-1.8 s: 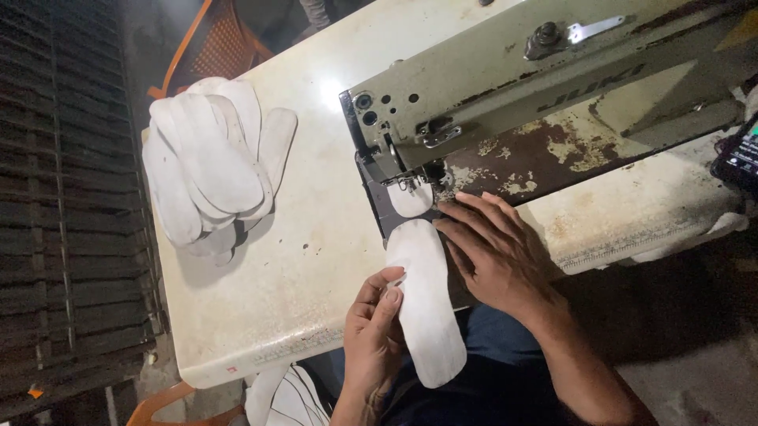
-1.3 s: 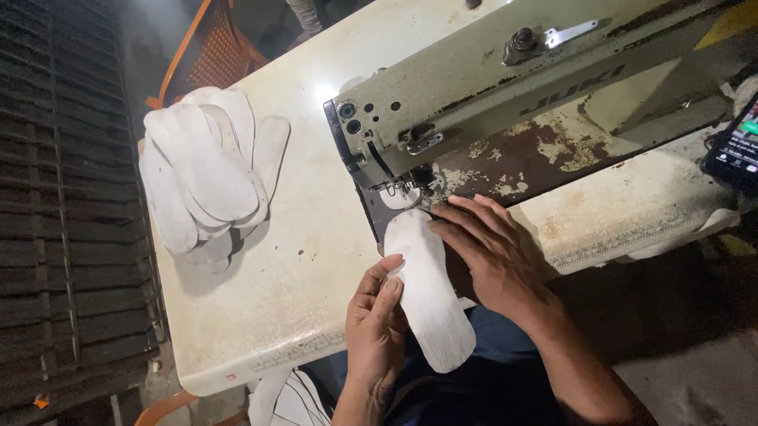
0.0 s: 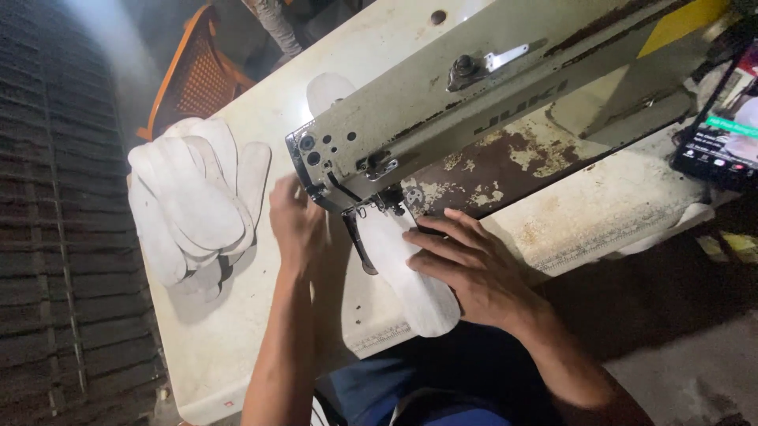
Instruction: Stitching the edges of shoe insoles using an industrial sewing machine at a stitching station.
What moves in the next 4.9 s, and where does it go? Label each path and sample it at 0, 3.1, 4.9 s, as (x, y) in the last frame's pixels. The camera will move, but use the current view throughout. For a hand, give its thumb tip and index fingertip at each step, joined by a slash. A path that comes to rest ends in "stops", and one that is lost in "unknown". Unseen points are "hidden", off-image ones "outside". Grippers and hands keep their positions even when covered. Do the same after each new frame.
white insole: (405, 266) (285, 206) (287, 151)
right hand: (433, 283)/(414, 265) (400, 260)/(392, 251) (399, 267)/(395, 255)

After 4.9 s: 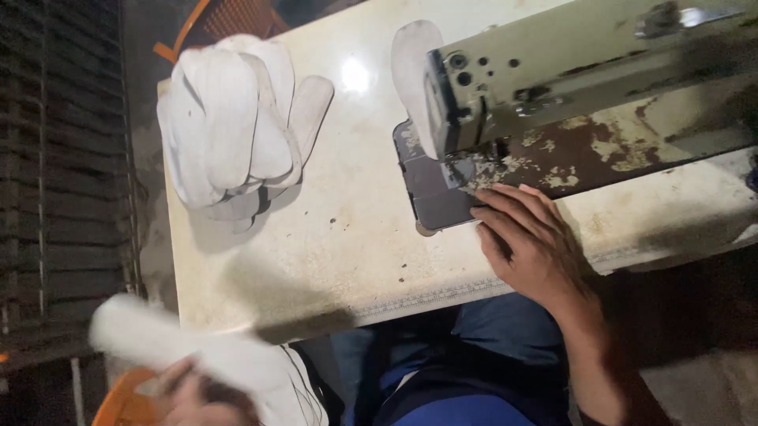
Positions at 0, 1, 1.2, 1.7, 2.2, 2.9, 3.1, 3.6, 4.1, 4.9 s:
white insole: (415, 89) (415, 89) (415, 89) (415, 89) (415, 89) (300, 68) (273, 93) stops
white insole: hidden (488, 248) (487, 242) (456, 226) (467, 212) (458, 197) (455, 187) (438, 190) (437, 183) (424, 150)
right hand: (476, 225)/(471, 213) (506, 233)/(489, 203) (508, 236)/(477, 215) (493, 237)/(471, 221) (488, 244)/(479, 216) (501, 238)/(475, 222) (497, 232)/(476, 223) (499, 222)/(479, 224) (496, 225)/(484, 212) (481, 216)/(472, 198)

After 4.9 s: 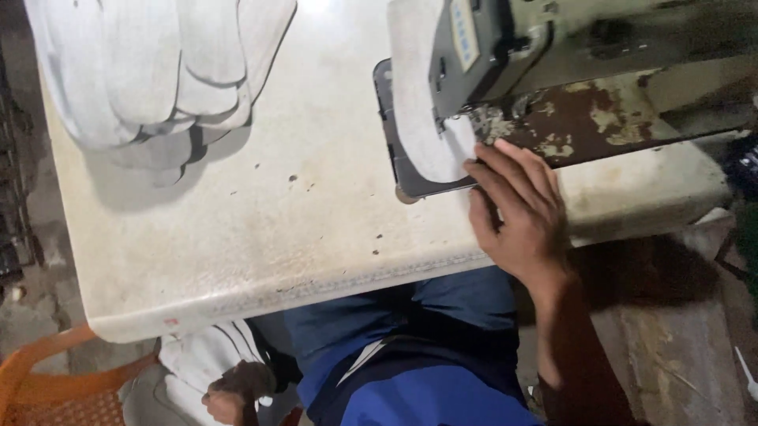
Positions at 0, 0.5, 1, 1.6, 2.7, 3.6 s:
white insole: (420, 101) (424, 81) (432, 51) stops
white insole: hidden hidden hidden (453, 254) (472, 221) (468, 194)
right hand: (474, 187)/(467, 166) (475, 190)/(471, 160) (481, 190)/(475, 162) (487, 191)/(481, 163) (507, 189)/(480, 175) (485, 209)/(472, 182)

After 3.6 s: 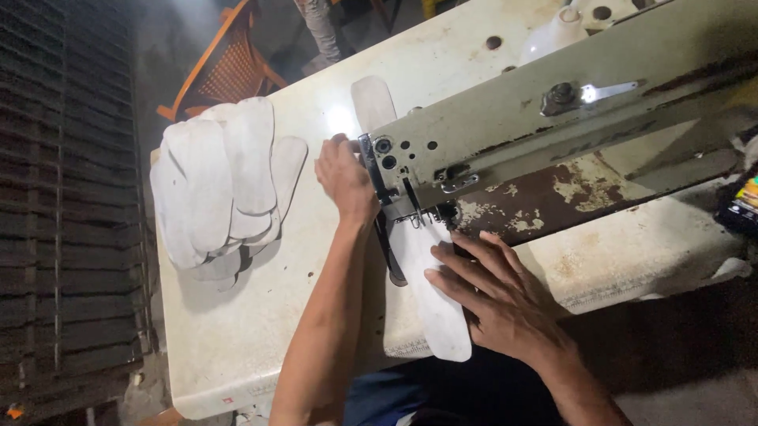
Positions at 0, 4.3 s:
white insole: (429, 282) (388, 198)
left hand: (351, 156)/(363, 160) (197, 425)/(222, 414)

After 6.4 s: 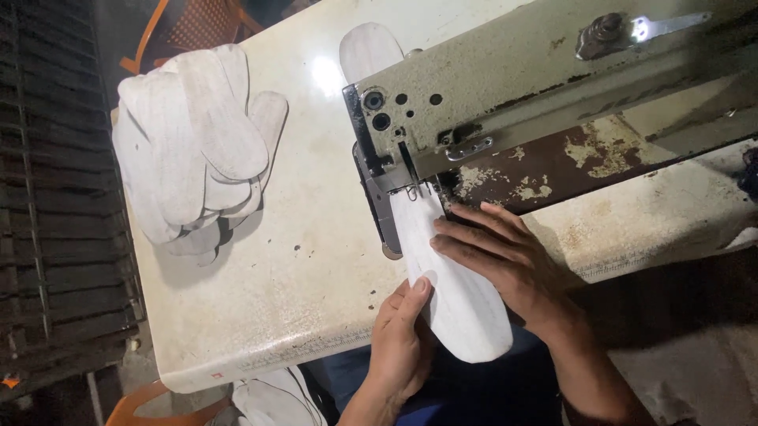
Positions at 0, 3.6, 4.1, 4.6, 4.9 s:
white insole: (448, 272) (395, 157) (386, 148) (376, 75) (376, 75)
white insole: hidden hidden hidden (159, 380) (399, 291)
right hand: (460, 258)/(435, 243) (435, 243)/(429, 220) (434, 245)/(427, 221) (439, 252)/(432, 223) (435, 259)/(429, 223)

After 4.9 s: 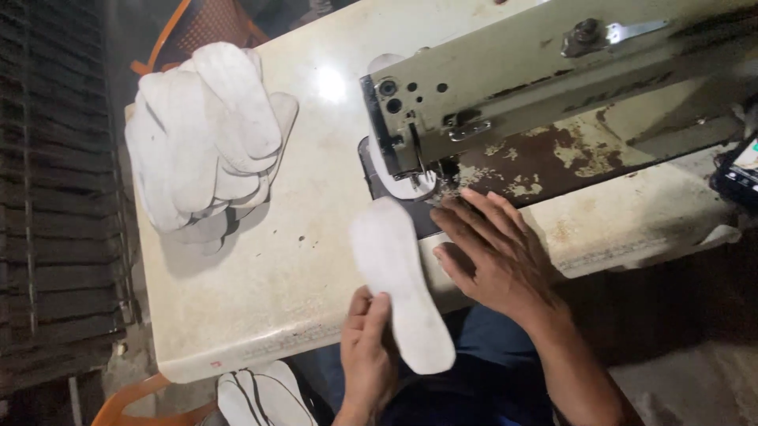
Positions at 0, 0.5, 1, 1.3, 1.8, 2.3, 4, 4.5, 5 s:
white insole: (381, 136) (381, 136) (381, 136) (381, 136) (381, 136) (381, 136) (288, 25) (208, 145) (208, 145)
white insole: (400, 284) (444, 286) (443, 273) (443, 264) (434, 252) (424, 239) (424, 211) (413, 203) (384, 175)
left hand: (382, 297)/(385, 296) (427, 297)/(437, 271) (426, 279)/(434, 259) (428, 271)/(437, 251) (447, 284)/(468, 277) (440, 275)/(463, 266) (279, 78)/(278, 80) unknown
right hand: (437, 248)/(433, 213) (459, 248)/(439, 222) (466, 242)/(451, 221) (472, 233)/(463, 212) unknown

